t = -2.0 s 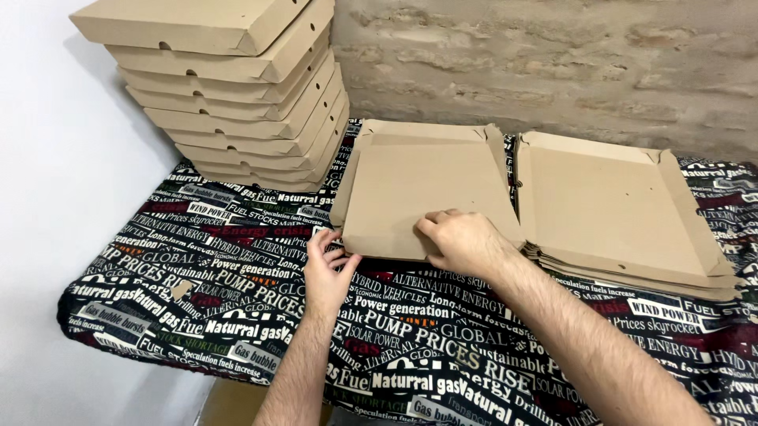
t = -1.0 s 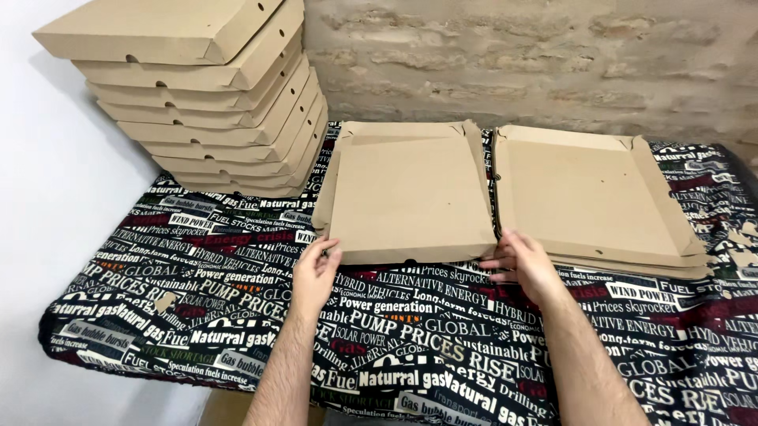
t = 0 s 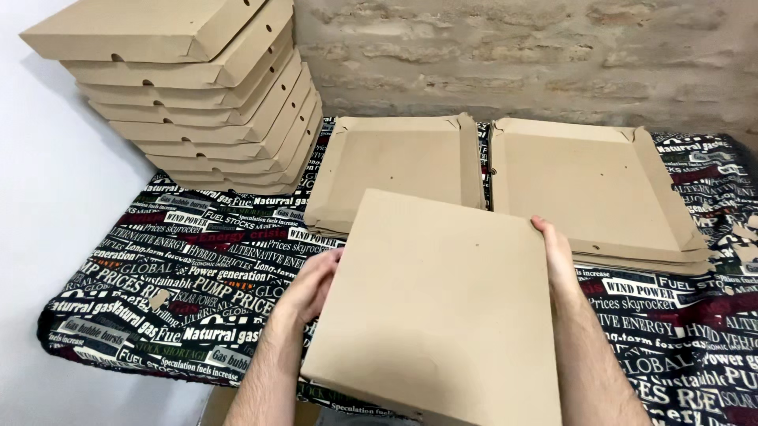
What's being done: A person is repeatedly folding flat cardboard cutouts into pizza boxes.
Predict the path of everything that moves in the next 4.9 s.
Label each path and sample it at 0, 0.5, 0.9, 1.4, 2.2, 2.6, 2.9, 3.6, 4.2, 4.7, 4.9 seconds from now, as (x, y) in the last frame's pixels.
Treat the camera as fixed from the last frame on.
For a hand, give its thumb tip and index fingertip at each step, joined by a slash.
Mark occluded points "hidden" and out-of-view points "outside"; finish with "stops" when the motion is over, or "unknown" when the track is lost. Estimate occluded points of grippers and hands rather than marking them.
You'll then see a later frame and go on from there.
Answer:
closed cardboard pizza box: (438, 308) (362, 109) (113, 14) outside (166, 18) stops
cardboard pizza box base tray: (397, 166) (397, 166) (397, 166) (397, 166) (397, 166) (394, 170) (401, 164) (487, 203) (509, 188) stops
left hand: (338, 253)/(354, 246) (223, 156)/(231, 155) (43, 28)/(41, 33) (43, 21)/(33, 41) (337, 136)/(328, 112) (416, 246)/(415, 233) (411, 205)/(410, 205) (461, 285)/(440, 251) (457, 259)/(455, 257) (461, 253)/(460, 249) (461, 253)/(460, 251)
right hand: (530, 213)/(526, 221) (537, 213)/(513, 223) (505, 238)/(494, 238) (499, 242)/(491, 245) (489, 245)/(486, 248) (486, 249)/(485, 250) (499, 238)/(494, 241) (545, 223)/(528, 223) (560, 224)/(547, 222) (548, 224)/(544, 225) (545, 224)/(544, 223)

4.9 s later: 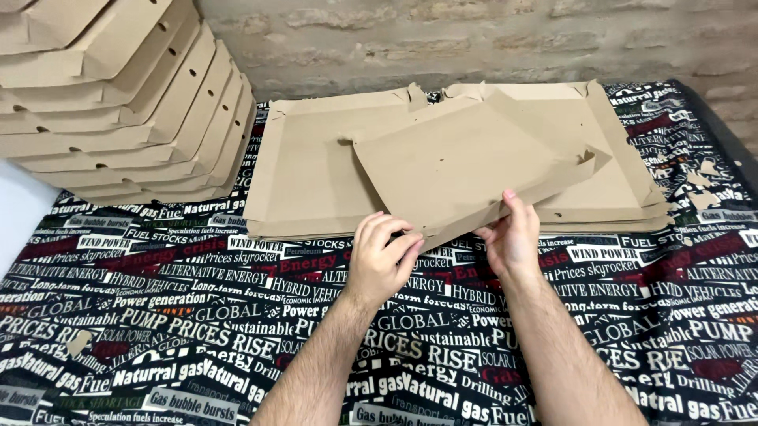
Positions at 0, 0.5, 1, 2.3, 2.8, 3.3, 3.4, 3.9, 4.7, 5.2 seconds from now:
cardboard pizza box base tray: (462, 163) (467, 158) (447, 187) (480, 147) (458, 155) (460, 178) (462, 167) (468, 160) (447, 168) (463, 159)
left hand: (420, 240)/(419, 238) (417, 237)/(410, 230) (346, 230)/(342, 227) (425, 239)/(421, 239) (380, 223)/(375, 219) (366, 221)/(357, 197) (404, 234)/(389, 204) (428, 248)/(424, 246) (365, 226)/(360, 226) (411, 243)/(393, 208)
right hand: (507, 194)/(506, 194) (529, 186)/(507, 185) (557, 193)/(532, 206) (490, 201)/(494, 195) (594, 195)/(543, 198) (534, 186)/(513, 192) (534, 186)/(515, 186) (496, 198)/(493, 194) (589, 187)/(527, 176) (504, 198)/(513, 206)

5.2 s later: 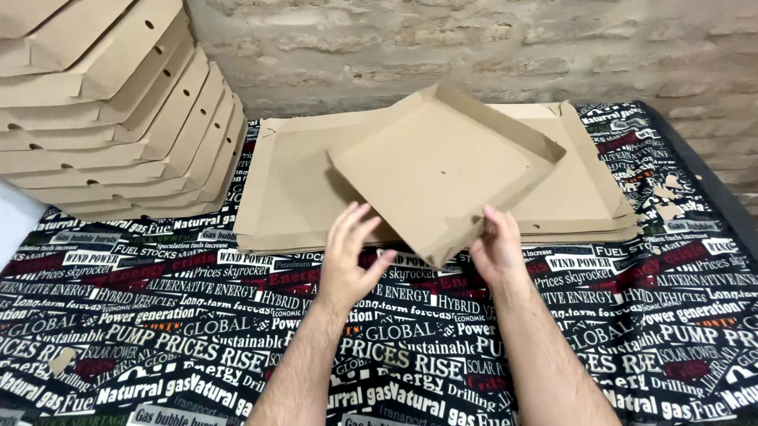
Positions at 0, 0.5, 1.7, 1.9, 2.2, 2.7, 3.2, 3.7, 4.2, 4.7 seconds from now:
cardboard pizza box base tray: (445, 172) (451, 168) (433, 203) (433, 199) (354, 191) (319, 197) stops
cardboard pizza box lid with holes: (574, 189) (574, 189) (574, 189) (574, 189) (574, 189) (535, 169) (535, 168) (534, 161) (518, 188) (521, 187)
left hand: (396, 250)/(378, 217) (405, 254)/(402, 250) (324, 241)/(321, 234) (324, 241)/(322, 235) (250, 237)/(247, 235) (269, 233)/(260, 226) (279, 228)/(276, 224) (297, 227)/(296, 226) (412, 247)/(409, 233) (411, 235)/(407, 228)
right hand: (484, 208)/(492, 216) (462, 216)/(469, 206) (528, 206)/(506, 214) (525, 201)/(498, 207) (518, 196)/(514, 194) (479, 233)/(485, 221) (478, 227)/(479, 218) (499, 211)/(498, 206) (467, 224)/(471, 221) (456, 230)/(462, 229)

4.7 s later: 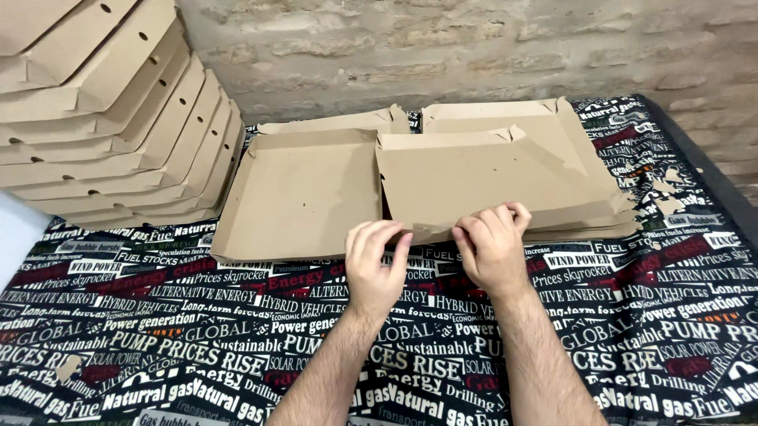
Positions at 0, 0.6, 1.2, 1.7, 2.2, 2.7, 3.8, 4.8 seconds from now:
cardboard pizza box lid with holes: (488, 183) (493, 186) (472, 152) (459, 204) (487, 170) (492, 165) (508, 184) (481, 167)
left hand: (408, 234)/(403, 227) (424, 244)/(412, 222) (361, 231)/(342, 224) (337, 242)/(323, 232) (443, 276)/(435, 255) (425, 259)/(421, 256) (370, 242)/(365, 239) (421, 261)/(419, 259)
right hand: (453, 227)/(460, 227) (439, 235)/(443, 233) (444, 233)/(448, 231) (545, 212)/(527, 218) (511, 193)/(512, 193) (515, 193)/(518, 190) (602, 203)/(542, 183) (505, 201)/(506, 204)

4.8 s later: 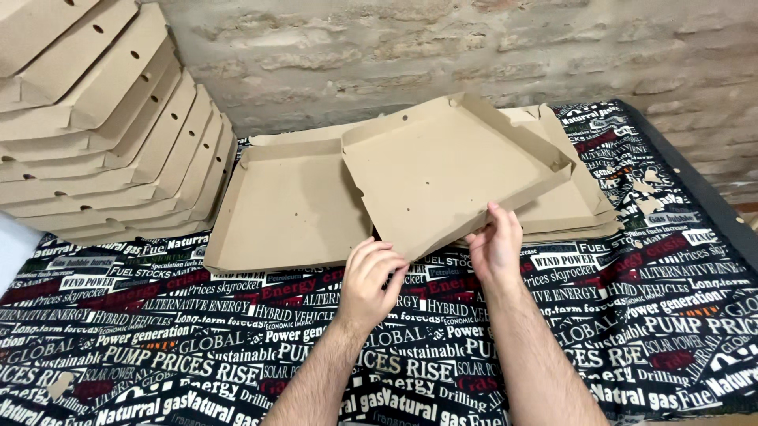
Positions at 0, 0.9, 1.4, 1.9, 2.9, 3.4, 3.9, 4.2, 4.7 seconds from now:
cardboard pizza box lid with holes: (448, 175) (445, 177) (442, 174) (437, 201) (450, 178) (447, 170) (441, 178) (443, 175) (470, 175)
left hand: (410, 267)/(408, 265) (401, 260)/(402, 256) (408, 260)/(400, 249) (333, 250)/(334, 249) (406, 264)/(405, 257) (400, 260)/(399, 257) (377, 250)/(370, 243) (380, 251)/(376, 249) (373, 260)/(368, 247)
right hand: (491, 205)/(492, 208) (479, 210)/(481, 209) (475, 210)/(477, 203) (554, 185)/(521, 180) (492, 210)/(489, 206) (482, 212)/(481, 207) (547, 205)/(497, 186) (499, 206)/(494, 207) (528, 201)/(515, 208)

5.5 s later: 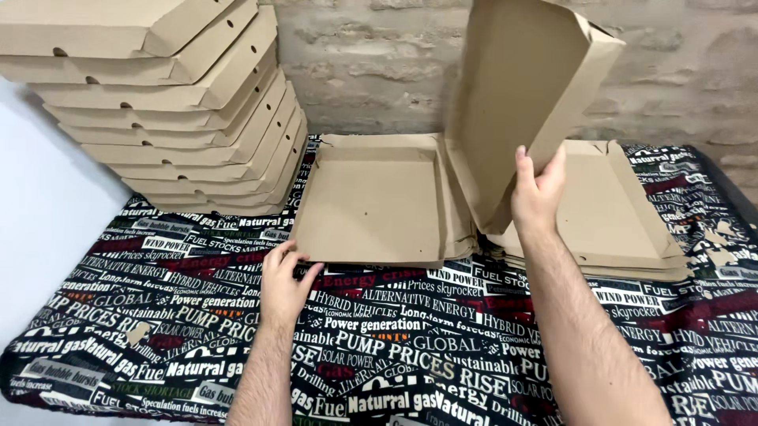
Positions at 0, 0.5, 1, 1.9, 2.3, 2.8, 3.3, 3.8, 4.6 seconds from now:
cardboard pizza box base tray: (370, 207) (372, 211) (371, 245) (402, 261) (407, 265) hidden hidden hidden hidden
cardboard pizza box lid with holes: (521, 106) (369, 128) (375, 184) (392, 203) (391, 204) (385, 208) (423, 205) (452, 302) outside
left hand: (321, 266)/(306, 260) (339, 268)/(326, 263) (334, 266)/(302, 242) (332, 271)/(318, 243) (332, 274)/(320, 248) (324, 262)/(306, 255) (318, 259)/(319, 266) (360, 276)/(364, 267) outside
right hand: (520, 149)/(546, 126) (403, 155)/(405, 128) (388, 225)/(379, 202) (484, 256)/(481, 243) (477, 257)/(476, 247) (451, 247)/(460, 273) (528, 213)/(520, 219) (544, 206)/(536, 220) (491, 235)/(483, 245)

